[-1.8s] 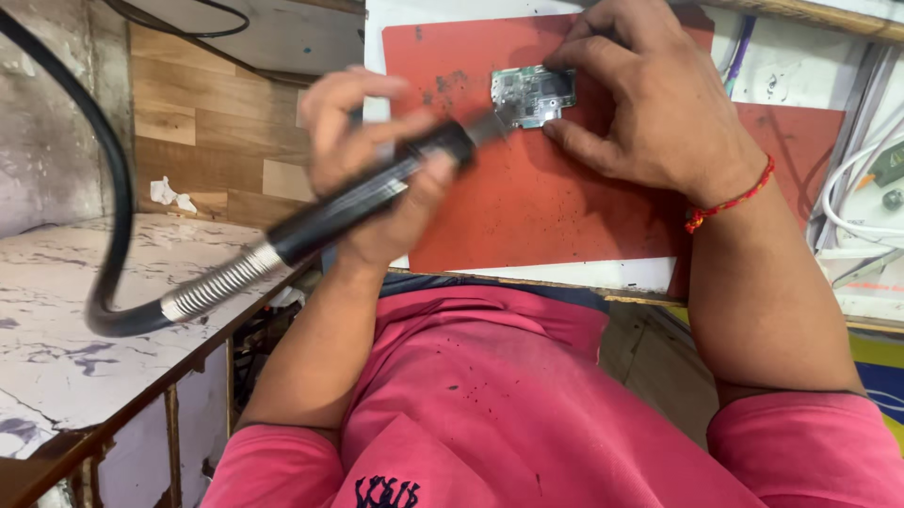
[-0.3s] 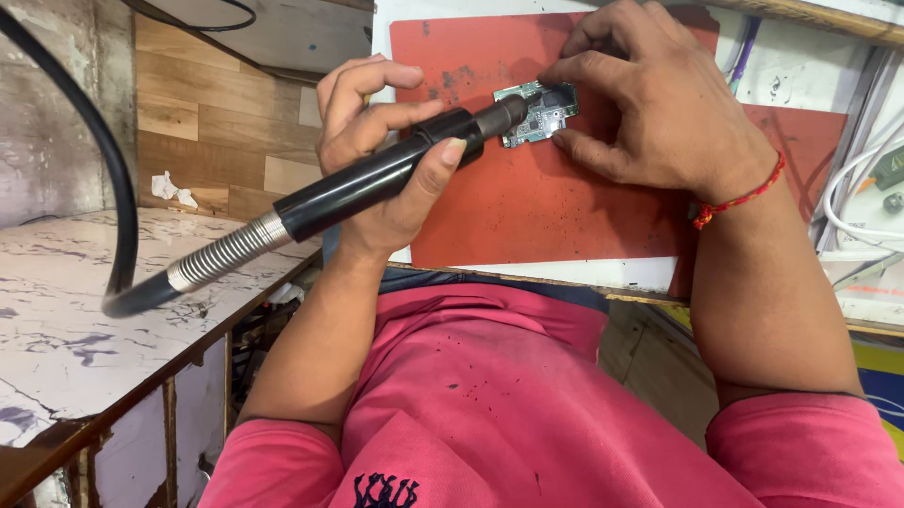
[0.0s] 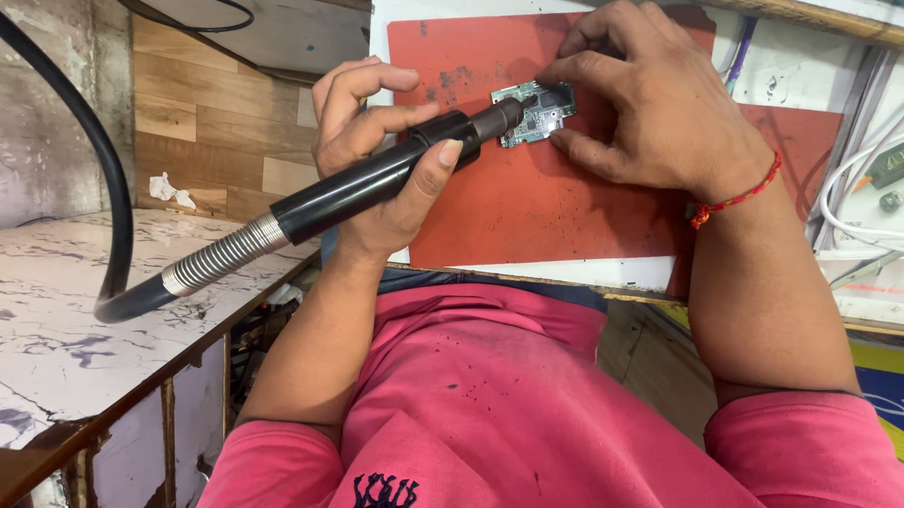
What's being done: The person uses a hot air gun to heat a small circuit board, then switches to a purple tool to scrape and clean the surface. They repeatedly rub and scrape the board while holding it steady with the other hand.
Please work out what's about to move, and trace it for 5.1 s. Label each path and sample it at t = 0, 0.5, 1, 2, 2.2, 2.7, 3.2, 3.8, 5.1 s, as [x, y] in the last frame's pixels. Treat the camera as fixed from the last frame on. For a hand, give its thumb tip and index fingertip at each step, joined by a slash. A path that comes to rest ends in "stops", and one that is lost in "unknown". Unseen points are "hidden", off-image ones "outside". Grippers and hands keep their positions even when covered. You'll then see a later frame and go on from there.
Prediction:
black hot air gun: [362, 188] [364, 189] [372, 170] [370, 133] [362, 129] [375, 151] [356, 145] [391, 182] [370, 182]
small green circuit board: [534, 111] [538, 114] [536, 101] [516, 59] [514, 65] [518, 66] [526, 76] [545, 83] [565, 95]
left hand: [459, 151]/[431, 121] [464, 149]/[436, 119] [482, 151]/[449, 99] [465, 112]/[441, 66] [461, 110]/[437, 68] [466, 115]/[435, 70] [454, 113]/[430, 78] [476, 138]/[448, 103] [467, 142]/[448, 118]
right hand: [565, 136]/[552, 79] [569, 135]/[556, 81] [570, 126]/[562, 59] [563, 70]/[556, 21] [562, 73]/[554, 24] [566, 82]/[559, 33] [573, 92]/[564, 36] [576, 119]/[564, 53] [597, 126]/[590, 64]

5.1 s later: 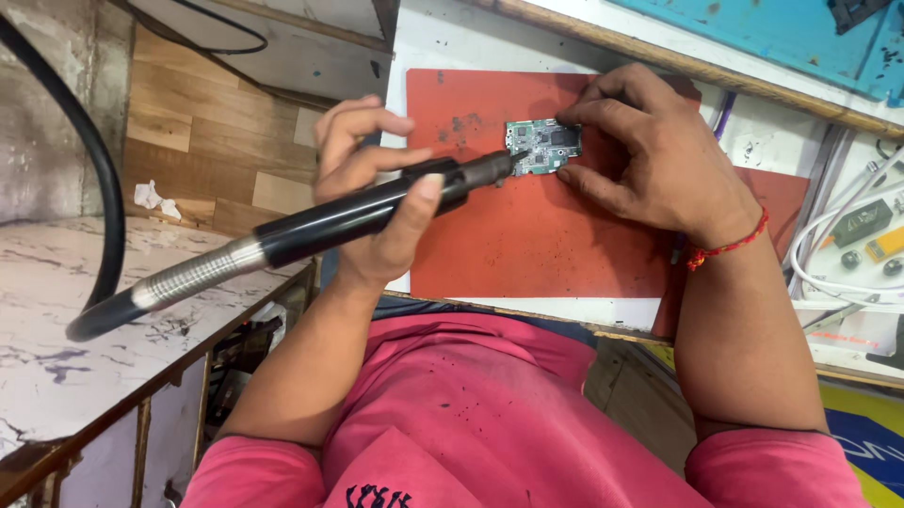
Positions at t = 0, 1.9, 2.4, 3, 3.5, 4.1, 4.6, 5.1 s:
black hot air gun: [350, 217] outside outside outside stops
small green circuit board: [542, 145] [524, 116] [531, 103] [530, 108] [564, 129] [541, 139] stops
purple toothbrush: [722, 120] [722, 120] [722, 120] [722, 120] [722, 120] [628, 168] [563, 175] [560, 169]
left hand: [447, 187]/[430, 161] outside unknown

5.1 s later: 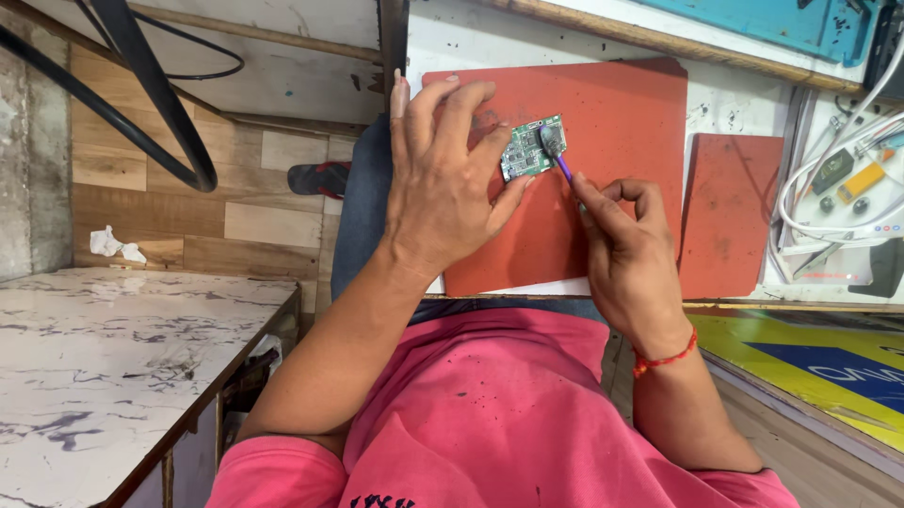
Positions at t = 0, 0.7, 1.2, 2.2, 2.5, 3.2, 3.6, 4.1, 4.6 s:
small green circuit board: [531, 148] [528, 143] [530, 124] [512, 125] [512, 132] [526, 129] [527, 123] [522, 133] [520, 137]
purple toothbrush: [571, 179] [587, 161] [569, 150] [569, 168] [611, 126] [591, 114] [569, 142] [575, 137] [577, 104]
left hand: [528, 181]/[505, 133] [512, 176]/[490, 127] [515, 155]/[489, 95] [503, 154]/[481, 90] [496, 168]/[470, 121] [507, 174]/[485, 127] [509, 167]/[485, 123] [506, 180]/[482, 129] [503, 178]/[483, 122]
right hand: [589, 217]/[576, 178] [583, 217]/[551, 162] [577, 178]/[549, 128] [567, 181]/[527, 133] [585, 202]/[541, 150] [580, 200]/[542, 144] [590, 200]/[553, 143] [585, 220]/[550, 160] [579, 202]/[545, 146]

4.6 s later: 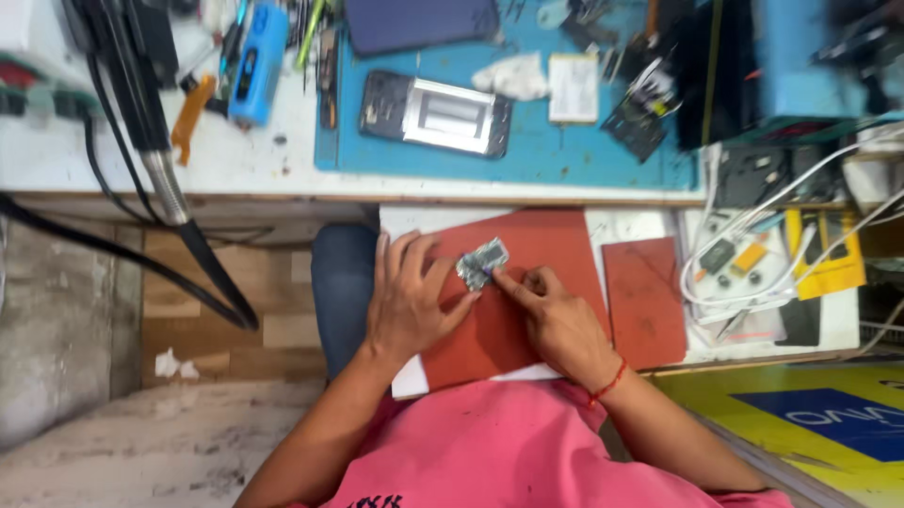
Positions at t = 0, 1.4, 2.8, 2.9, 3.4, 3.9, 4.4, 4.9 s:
purple toothbrush: [492, 271] [504, 246] [503, 256] [503, 256] [501, 258] [500, 258] [497, 280] [515, 269]
left hand: [474, 295]/[452, 257] [442, 265]/[436, 236] [447, 266]/[455, 251] [450, 268]/[459, 250] [449, 261]/[449, 244] [448, 259]/[439, 235] [488, 289]/[466, 251] [488, 290]/[463, 251]
right hand: [538, 303]/[503, 265] [534, 276]/[508, 246] [530, 288]/[505, 259] [531, 286]/[509, 256] [529, 287]/[509, 258] [528, 287]/[508, 259] [548, 306]/[511, 271] [549, 308]/[513, 268]

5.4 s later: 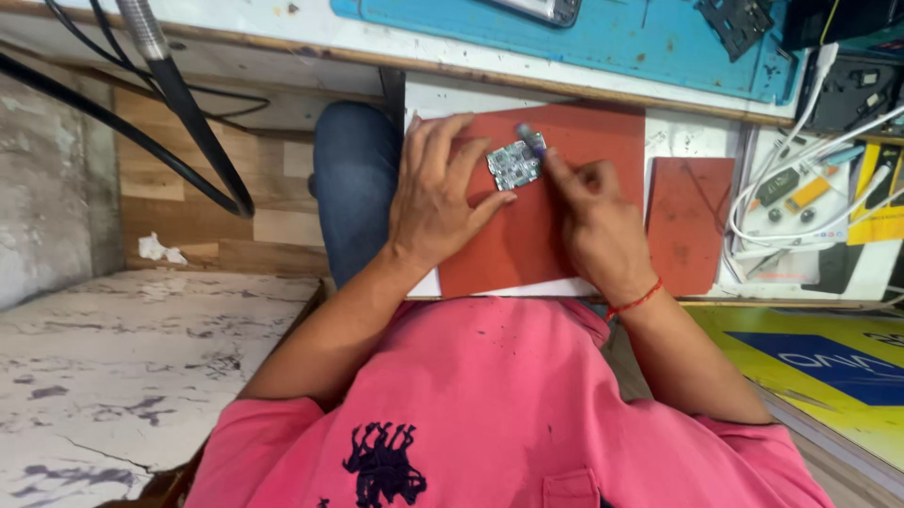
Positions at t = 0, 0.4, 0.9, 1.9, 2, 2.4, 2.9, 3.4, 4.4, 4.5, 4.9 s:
purple toothbrush: [541, 151] [542, 173] [542, 158] [508, 173] [516, 173] [531, 182] [551, 150] [532, 158] [524, 164] [527, 180] [534, 178]
left hand: [507, 199]/[485, 144] [509, 198]/[487, 151] [504, 198]/[485, 149] [497, 200]/[475, 153] [501, 200]/[474, 146] [507, 197]/[475, 143] [506, 197]/[482, 156] [497, 197]/[476, 157] stops

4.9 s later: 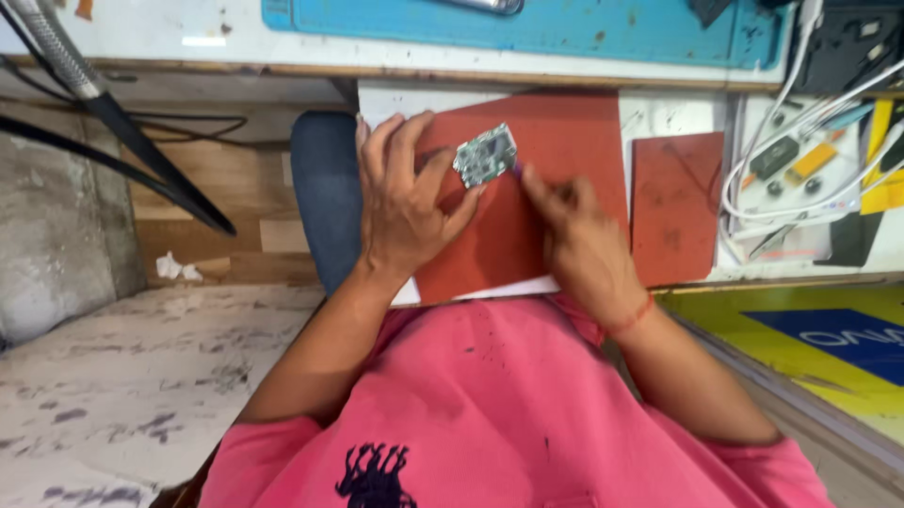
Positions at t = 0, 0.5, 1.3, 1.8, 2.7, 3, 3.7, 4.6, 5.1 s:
purple toothbrush: [516, 167] [498, 162] [506, 158] [519, 155] [496, 179] [511, 172] [506, 171] [497, 188] [485, 182]
left hand: [476, 191]/[449, 157] [492, 183]/[451, 97] [486, 178]/[458, 108] [488, 183]/[464, 118] [488, 191]/[463, 139] [488, 193]/[462, 149] [483, 192]/[457, 151] [478, 196]/[450, 150] [471, 189]/[444, 139]
right hand: [553, 221]/[519, 164] [534, 202]/[507, 162] [547, 195]/[510, 156] [550, 193]/[516, 159] [553, 206]/[514, 165] [555, 205]/[516, 165] [557, 206]/[516, 166] [553, 223]/[511, 175] [537, 218]/[493, 170]

